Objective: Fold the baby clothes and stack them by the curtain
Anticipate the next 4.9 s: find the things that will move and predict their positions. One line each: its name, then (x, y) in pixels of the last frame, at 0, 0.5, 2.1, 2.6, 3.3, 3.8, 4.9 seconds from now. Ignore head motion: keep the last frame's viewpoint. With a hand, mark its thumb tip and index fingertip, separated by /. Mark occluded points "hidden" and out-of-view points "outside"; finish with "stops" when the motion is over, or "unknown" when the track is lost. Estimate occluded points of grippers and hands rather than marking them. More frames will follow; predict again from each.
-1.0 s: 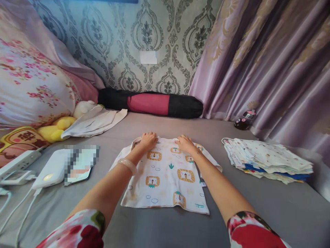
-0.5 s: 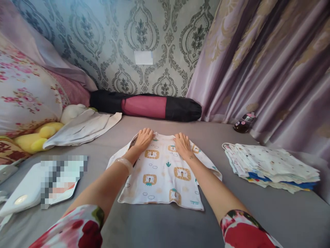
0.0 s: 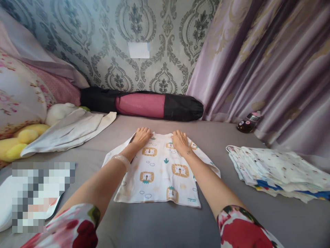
left hand: (152, 134)/(149, 134) (179, 146)/(181, 145) (192, 154)/(187, 142) (191, 153)/(185, 142) (188, 150)/(185, 143) (191, 153)/(190, 145) (190, 157)/(186, 147)
right hand: (173, 137)/(173, 136) (188, 134)/(189, 144) unknown

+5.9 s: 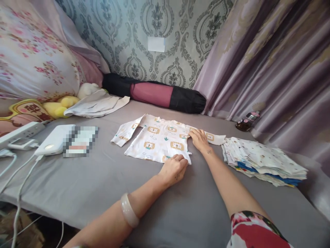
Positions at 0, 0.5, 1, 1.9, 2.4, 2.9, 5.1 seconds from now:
left hand: (186, 165)/(186, 167) (186, 169)/(185, 173) (147, 143)/(146, 140) (139, 140)/(137, 141) (136, 142)/(136, 139) (130, 138)/(129, 136) (118, 97)/(116, 97)
right hand: (193, 136)/(187, 136) (180, 133)/(179, 128) (171, 134)/(175, 130) (152, 125)/(152, 125) (142, 122)/(142, 123) (145, 123)/(143, 123) (136, 120)/(141, 116)

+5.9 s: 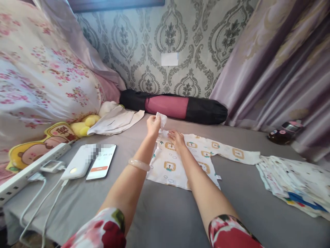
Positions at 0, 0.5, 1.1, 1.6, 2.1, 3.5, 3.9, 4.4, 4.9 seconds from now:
left hand: (160, 114)/(160, 118) (167, 128)/(169, 128) (159, 142)/(163, 138) (159, 143)/(162, 139) (161, 138)/(159, 138) (172, 142)/(169, 136) (175, 143)/(169, 137) stops
right hand: (174, 131)/(170, 129) (194, 134)/(181, 131) (189, 139)/(190, 135) (194, 141)/(194, 138) (175, 130)/(173, 129) (179, 144)/(180, 137) (194, 149)/(193, 142) (246, 160)/(245, 159) (244, 157)/(246, 152)

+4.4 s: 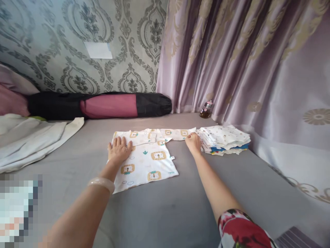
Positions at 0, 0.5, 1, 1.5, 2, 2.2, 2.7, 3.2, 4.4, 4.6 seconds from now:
left hand: (130, 142)/(124, 138) (130, 142)/(124, 138) (130, 142)/(124, 137) (156, 136)/(157, 133) (170, 140)/(166, 132) (171, 141)/(167, 131) (138, 133)/(137, 131) (120, 133)/(124, 134) (123, 142)/(122, 135) (121, 142)/(123, 135)
right hand: (189, 136)/(188, 135) (187, 134)/(188, 130) (184, 122)/(189, 120) (184, 119)/(189, 120) (179, 118)/(182, 115) (176, 118)/(178, 114) (165, 119)/(166, 111) (135, 135)/(132, 128) (159, 138)/(160, 140) (159, 137)/(161, 138)

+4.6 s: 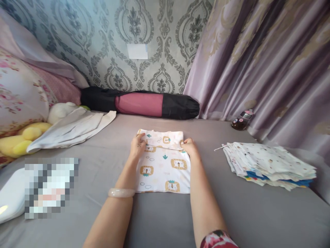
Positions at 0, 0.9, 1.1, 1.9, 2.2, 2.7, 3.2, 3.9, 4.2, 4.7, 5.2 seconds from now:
white lion-print baby shirt: (163, 161) (161, 160) (161, 160) (161, 160) (161, 160) (161, 160) (161, 160) (159, 162) (159, 162) (158, 164) (158, 181)
left hand: (144, 142)/(146, 134) (152, 143)/(150, 137) (152, 142)/(149, 137) (155, 139)/(153, 133) (153, 139)/(152, 132) (149, 157)/(149, 146) (129, 177)/(126, 167) (125, 183)/(128, 174) (121, 192)/(127, 178) (121, 190)/(126, 187) (110, 212)/(118, 208)
right hand: (181, 143)/(182, 144) (160, 141)/(161, 135) (168, 140)/(170, 134) (171, 140)/(170, 134) (172, 140)/(171, 134) (175, 154)/(175, 144) (194, 181)/(188, 170) (195, 194)/(187, 182) (194, 187)/(189, 185) (200, 193)/(188, 191) (206, 210)/(193, 205)

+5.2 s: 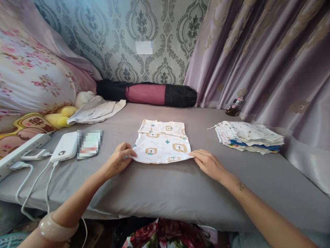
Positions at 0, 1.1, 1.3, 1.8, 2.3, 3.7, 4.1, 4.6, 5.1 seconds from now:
white lion-print baby shirt: (162, 143) (165, 130) stops
left hand: (132, 156)/(136, 156) (144, 119)/(145, 118) (144, 120)/(145, 120) (145, 121)/(142, 122) (152, 121)/(149, 120) (152, 126)/(149, 122) (153, 125)/(150, 121) (155, 127)/(152, 122) (159, 128)/(159, 123)
right hand: (196, 157)/(187, 156) (186, 123)/(187, 124) (186, 123)/(187, 124) (187, 126)/(187, 125) (183, 123)/(183, 121) (176, 126)/(182, 124) (176, 125)/(181, 122) unknown

